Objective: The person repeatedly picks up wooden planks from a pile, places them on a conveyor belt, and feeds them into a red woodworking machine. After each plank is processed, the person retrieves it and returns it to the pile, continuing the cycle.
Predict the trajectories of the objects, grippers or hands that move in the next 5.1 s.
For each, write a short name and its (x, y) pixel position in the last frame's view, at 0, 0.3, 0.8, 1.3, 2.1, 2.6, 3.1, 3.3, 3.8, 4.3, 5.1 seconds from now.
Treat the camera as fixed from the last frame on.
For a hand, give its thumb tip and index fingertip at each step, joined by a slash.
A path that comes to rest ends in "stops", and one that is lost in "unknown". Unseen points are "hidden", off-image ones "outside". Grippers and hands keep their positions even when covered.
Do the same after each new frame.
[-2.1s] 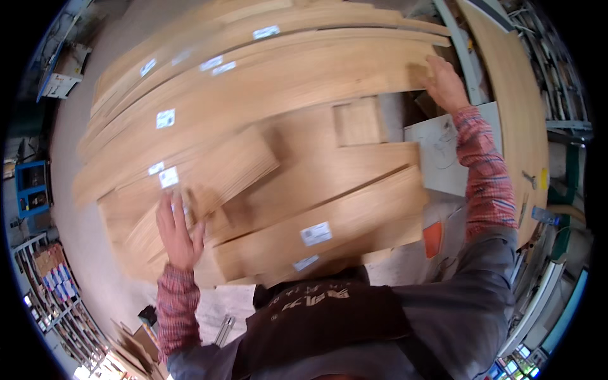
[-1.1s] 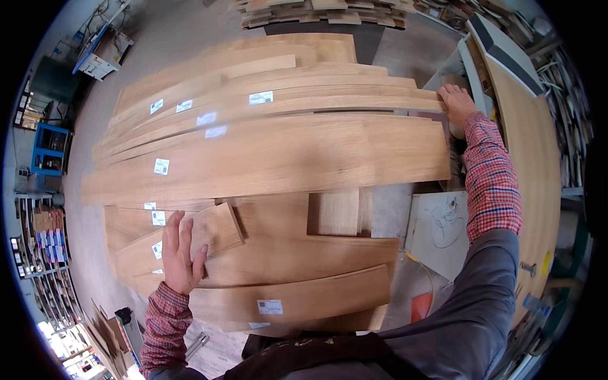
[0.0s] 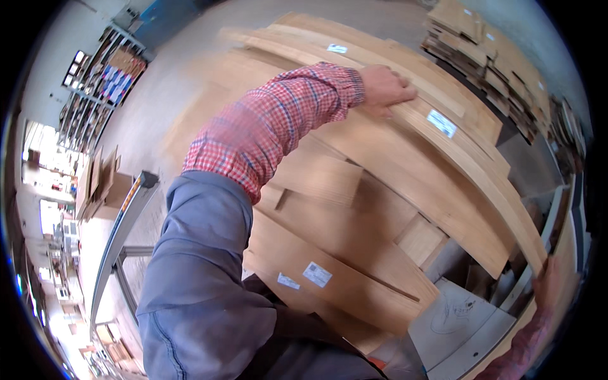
bundle of two long narrow wooden strips: (423, 119) (377, 142) (394, 148) (345, 304) outside outside outside outside outside (210, 359) (233, 349)
wide wooden plank with label: (333, 282) (333, 282) (333, 282) (333, 282) (333, 282) (348, 243) (370, 299) outside outside outside outside
left hand: (387, 112)/(408, 94) (332, 136)/(356, 93) (210, 240)/(238, 211) (182, 363)/(186, 367) (283, 274)/(319, 241) (315, 244)/(345, 223) (288, 274)/(333, 261) (281, 333)/(327, 333) (252, 366)/(307, 374) outside outside
right hand: (537, 280)/(547, 260) (510, 321)/(537, 290) outside outside unknown

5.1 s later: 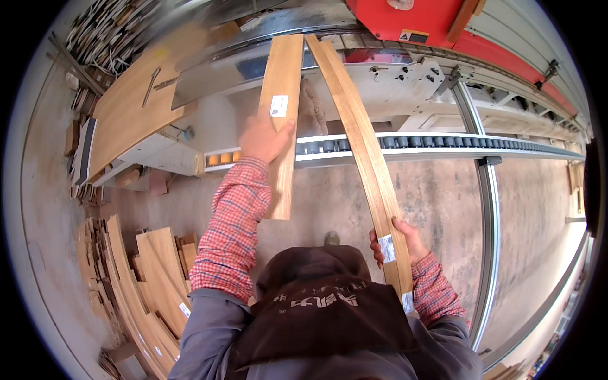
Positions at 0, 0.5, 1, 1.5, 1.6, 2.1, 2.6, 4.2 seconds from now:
bundle of two long narrow wooden strips: (388, 223) (390, 211) (378, 190) (364, 147) (365, 142) (372, 145) (367, 136) (366, 131)
wide wooden plank with label: (279, 119) (320, 117) (314, 128) (314, 116) (315, 108) (326, 118) stops
left hand: (291, 124)/(263, 108) (306, 108)/(293, 95) (349, 86)/(344, 64) (345, 72)/(341, 53) (327, 72)/(316, 53) (312, 84)/(320, 89) (317, 83)/(324, 87) (318, 84)/(325, 87)
right hand: (398, 216)/(372, 238) (405, 225)/(379, 247) (392, 221)/(391, 218) (344, 109)/(340, 110) (347, 110)/(343, 110) (355, 109)/(351, 113) (358, 109)/(354, 114) (353, 97)/(350, 103)

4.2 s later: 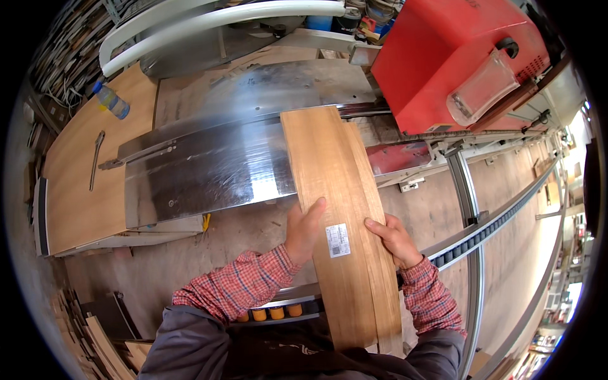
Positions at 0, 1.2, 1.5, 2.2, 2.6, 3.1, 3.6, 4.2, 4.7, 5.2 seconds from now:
bundle of two long narrow wooden strips: (382, 261) (382, 255) (391, 255) (444, 237) (469, 224) (488, 213) (502, 201) (512, 189) (544, 211) (544, 211)
wide wooden plank with label: (334, 233) (337, 228) (350, 225) (424, 209) (460, 197) (486, 184) (502, 175) (513, 170) (510, 168) (536, 176)
left hand: (323, 199)/(326, 194) (328, 199)/(334, 197) (340, 196)/(345, 194) (406, 175)/(403, 174) (441, 165)/(437, 167) (469, 155)/(466, 157) (487, 150)/(484, 153) (500, 144)/(496, 144) (500, 134)/(498, 137) (500, 156)/(493, 160)
right hand: (368, 220)/(358, 218) (366, 191)/(354, 199) (377, 189)/(364, 199) (430, 173)/(418, 180) (457, 164)/(447, 170) (480, 154)/(472, 163) (493, 151)/(485, 157) (515, 151)/(516, 151) (521, 303)/(519, 305) (514, 280)/(515, 276)

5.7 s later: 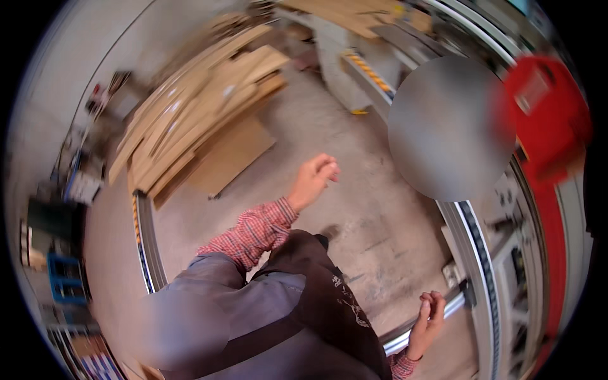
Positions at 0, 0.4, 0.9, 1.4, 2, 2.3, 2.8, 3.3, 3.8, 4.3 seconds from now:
short narrow wooden strip with label: (239, 83) (239, 83) (239, 83) (240, 83) (241, 84) (227, 87) stops
left hand: (332, 165)/(335, 163) (230, 146)/(230, 144) (186, 149)/(181, 147) (169, 139)/(159, 124) (172, 139)/(165, 122) (173, 140)/(165, 123) (166, 125)/(160, 115) (163, 99)/(159, 93) (156, 94)/(153, 93) (176, 79)/(174, 75)
right hand: (427, 302)/(431, 293) (318, 172)/(323, 166) (261, 101)/(268, 95) (241, 84)/(257, 71) (253, 86)/(263, 71) (240, 91)/(251, 76) (224, 69)/(230, 58) (216, 60)/(216, 49) (218, 54)/(217, 47) (212, 52)/(213, 45)

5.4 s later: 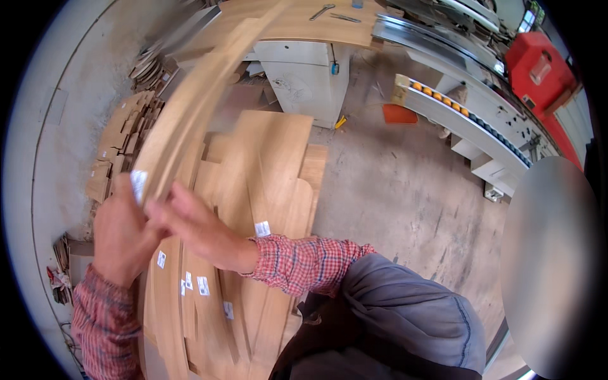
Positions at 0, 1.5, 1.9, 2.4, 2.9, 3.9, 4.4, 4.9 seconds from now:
bundle of three narrow wooden strips: (166, 152) (524, 127) (526, 133) (506, 151) (493, 176) (492, 165) (493, 164) (498, 166)
wide wooden plank with label: (206, 285) (196, 274) (180, 257) (405, 84) (439, 97) stops
left hand: (161, 210)/(134, 191) (211, 284)/(186, 273) (193, 265)/(172, 249) (409, 70)/(387, 61) (446, 80)/(427, 66) (487, 95)/(484, 81) (485, 88)/(484, 85) (485, 89)/(485, 83)
right hand: (150, 211)/(146, 199) (460, 10)/(451, 8) (489, 83)/(482, 79) (494, 138)/(487, 135) (495, 179)/(488, 177) (489, 179)/(482, 185) (492, 183)/(484, 190) (507, 175)/(507, 175)

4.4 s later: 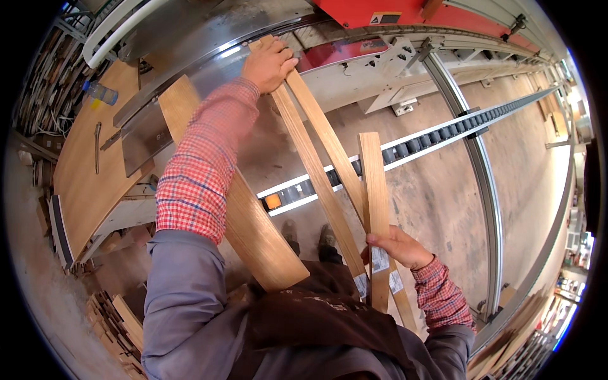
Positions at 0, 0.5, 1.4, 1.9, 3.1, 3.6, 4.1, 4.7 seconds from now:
bundle of three narrow wooden strips: (359, 209) (369, 206) (338, 164) (337, 146) (333, 142) (333, 140) (337, 146) (333, 140)
wide wooden plank with label: (233, 195) (233, 195) (233, 195) (233, 195) (276, 142) (275, 137) (277, 139) (273, 134)
left hand: (293, 62)/(291, 54) (294, 63)/(290, 50) (292, 63)/(285, 43) (291, 57)/(285, 40) (268, 124)/(275, 122) (266, 125)/(255, 118) (293, 85)/(277, 58) (290, 80)/(274, 54)
right hand: (370, 237)/(365, 243) (392, 202)/(395, 184) (306, 117)/(325, 95) (307, 127)/(323, 95) (318, 117)/(317, 106) (319, 120)/(317, 110) (324, 131)/(322, 122) (313, 123)/(324, 106)

